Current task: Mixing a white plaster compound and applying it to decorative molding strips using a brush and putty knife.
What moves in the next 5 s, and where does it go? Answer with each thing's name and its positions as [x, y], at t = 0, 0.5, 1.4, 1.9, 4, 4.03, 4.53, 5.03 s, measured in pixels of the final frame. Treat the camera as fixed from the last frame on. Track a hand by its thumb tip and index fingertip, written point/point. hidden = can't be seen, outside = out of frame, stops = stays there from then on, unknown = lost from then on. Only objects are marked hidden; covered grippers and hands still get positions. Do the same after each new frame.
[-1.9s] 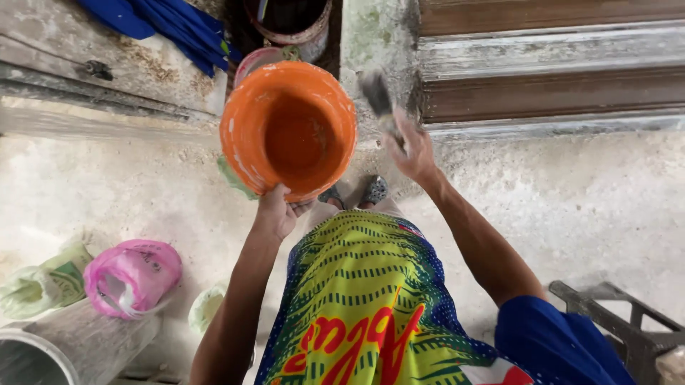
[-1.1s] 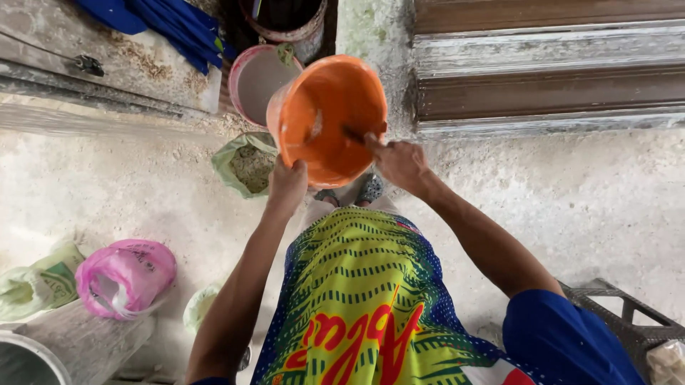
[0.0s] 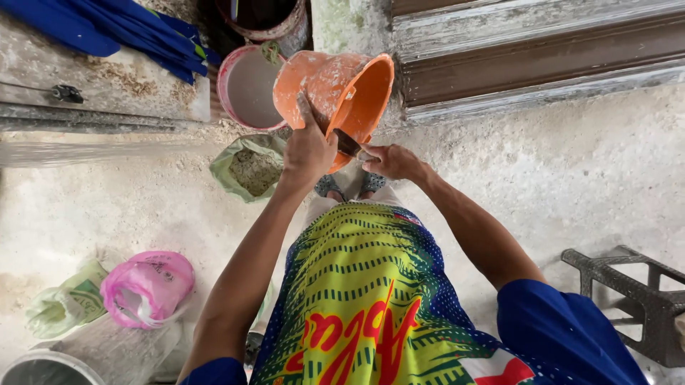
orange plastic bucket: [334, 105] [336, 103] [348, 93] [358, 113] [347, 96] [348, 97] [347, 94] [339, 98]
putty knife: [354, 149] [390, 108] [374, 117] [343, 67] [347, 157] [353, 153] [386, 128] [341, 174]
left hand: [335, 134]/[305, 105] [334, 138]/[309, 114] [306, 112]/[297, 112] [310, 122]/[302, 128] [325, 137]/[311, 135] [325, 137]/[312, 135] [326, 132]/[310, 130] [331, 132]/[306, 125]
right hand: [371, 153]/[360, 144] [410, 129]/[387, 114] [386, 141]/[385, 126] [342, 103]/[355, 68] [359, 177]/[359, 157] [366, 170]/[362, 157] [374, 157]/[375, 139] [346, 172]/[341, 168]

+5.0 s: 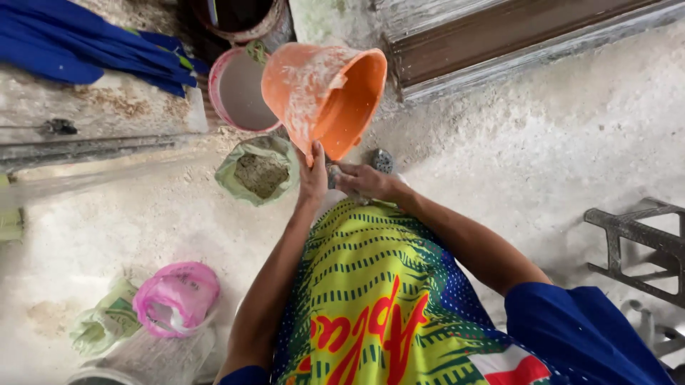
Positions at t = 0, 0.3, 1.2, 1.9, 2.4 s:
putty knife: [338, 174] [358, 91] [313, 128] [341, 88] [376, 123]
left hand: [320, 136]/[295, 131] [309, 142]/[274, 135] [303, 137]/[269, 123] [303, 141]/[271, 117] [348, 159]/[322, 147]
right hand: [343, 172]/[338, 168] [360, 117]/[358, 96] [325, 141]/[313, 126] [345, 122]/[343, 96] [384, 143]/[381, 124]

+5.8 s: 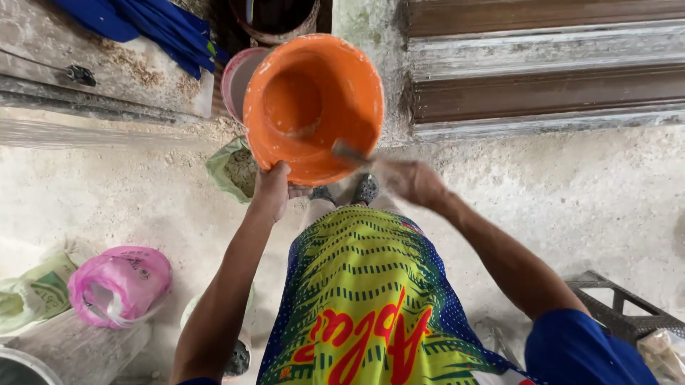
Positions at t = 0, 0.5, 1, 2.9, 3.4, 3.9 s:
orange plastic bucket: [314, 109] [341, 116] [346, 108] [299, 122] [356, 119] [367, 116]
putty knife: [359, 157] [384, 124] [394, 109] [401, 99] [367, 68] [318, 114]
left hand: [287, 163]/[278, 152] [317, 151]/[292, 124] [328, 144]/[299, 108] [259, 164]/[259, 158] [316, 152]/[311, 150] [328, 154]/[323, 152]
right hand: [385, 169]/[375, 150] [399, 140]/[376, 130] [399, 132]/[394, 115] [403, 122]/[406, 101] [358, 99]/[367, 82] [338, 122]/[332, 104]

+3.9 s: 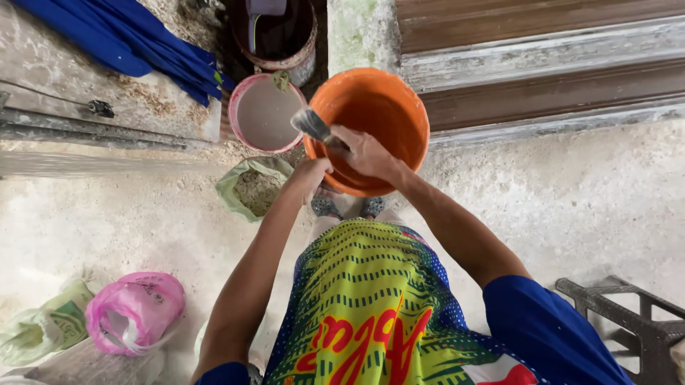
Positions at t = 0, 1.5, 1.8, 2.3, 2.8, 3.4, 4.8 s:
orange plastic bucket: [367, 130] [380, 141] [380, 155] [373, 156] [343, 161] [185, 176] [263, 130]
putty knife: [320, 132] [374, 79] [361, 102] [381, 102] [381, 136] [368, 74] [310, 115]
left hand: [332, 168]/[327, 168] [337, 139]/[331, 145] [336, 146]/[331, 152] [337, 170]/[324, 155] [323, 199]/[327, 195] [219, 228]/[170, 222] [240, 176]/[234, 164]
right hand: [340, 138]/[333, 121] [380, 115]/[381, 102] [373, 124]/[371, 105] [380, 137]/[381, 117] [393, 156]/[389, 141] [337, 125]/[354, 98] [304, 145]/[307, 147]

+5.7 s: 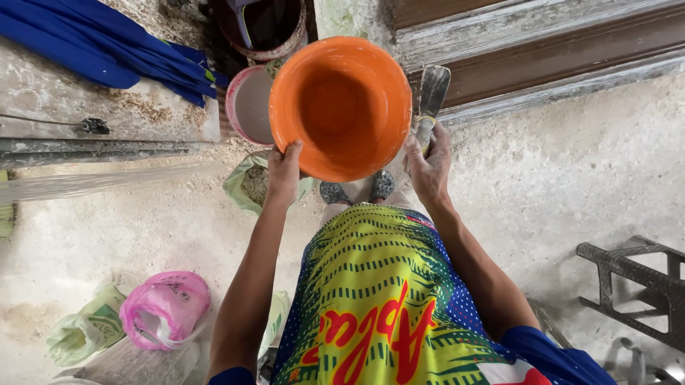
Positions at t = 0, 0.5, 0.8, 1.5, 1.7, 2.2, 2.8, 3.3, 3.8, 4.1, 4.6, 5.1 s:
orange plastic bucket: [340, 109] [361, 131] [367, 125] [376, 129] [374, 131] [368, 118] [368, 129] [369, 142] [359, 142] [323, 122] [339, 70] [338, 24]
putty knife: [430, 105] [349, 106] [331, 128] [370, 108] [352, 153] [398, 131] [374, 96] [434, 118] [465, 106] [469, 123] [476, 128] outside
left hand: [298, 140]/[294, 134] [318, 146]/[313, 153] [324, 137]/[318, 145] [332, 136]/[327, 140] [335, 136]/[328, 141] [325, 131]/[319, 137] [327, 136]/[322, 141] [324, 146]/[330, 129] [322, 155]/[309, 126] [296, 165]/[289, 144] [312, 116]/[302, 100] [352, 86]/[340, 84]
right hand: [410, 133]/[421, 123] [341, 127]/[351, 112] [325, 156]/[330, 139] [369, 134]/[373, 131] [358, 153]/[367, 165] [405, 159]/[401, 154] [386, 124]/[382, 108] [425, 154]/[424, 150] [449, 146]/[453, 143] [451, 153]/[463, 138] [471, 150]/[466, 150] [630, 11]/[629, 4]

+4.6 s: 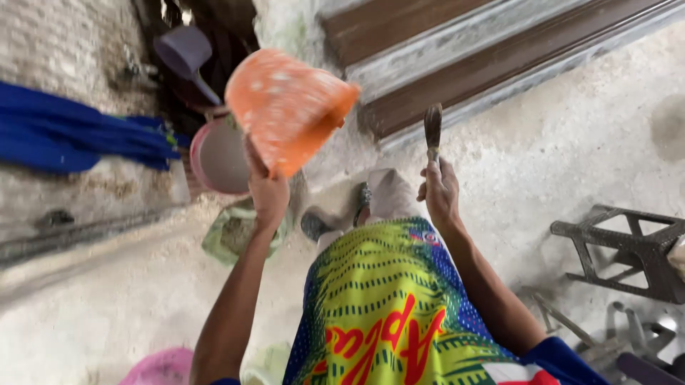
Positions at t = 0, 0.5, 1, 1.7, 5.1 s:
orange plastic bucket: [289, 109] [282, 63] [320, 38] [328, 43] [388, 147]
putty knife: [432, 137] outside outside outside outside
wide paintbrush with red-tipped handle: hidden outside outside outside [351, 168]
left hand: [273, 157]/[258, 145] [307, 119]/[295, 118] [359, 84]/[343, 83] [369, 81]/[357, 82] [351, 148]/[356, 113]
right hand: [432, 159]/[428, 159] [546, 6]/outside outside outside [407, 151]/[400, 152]

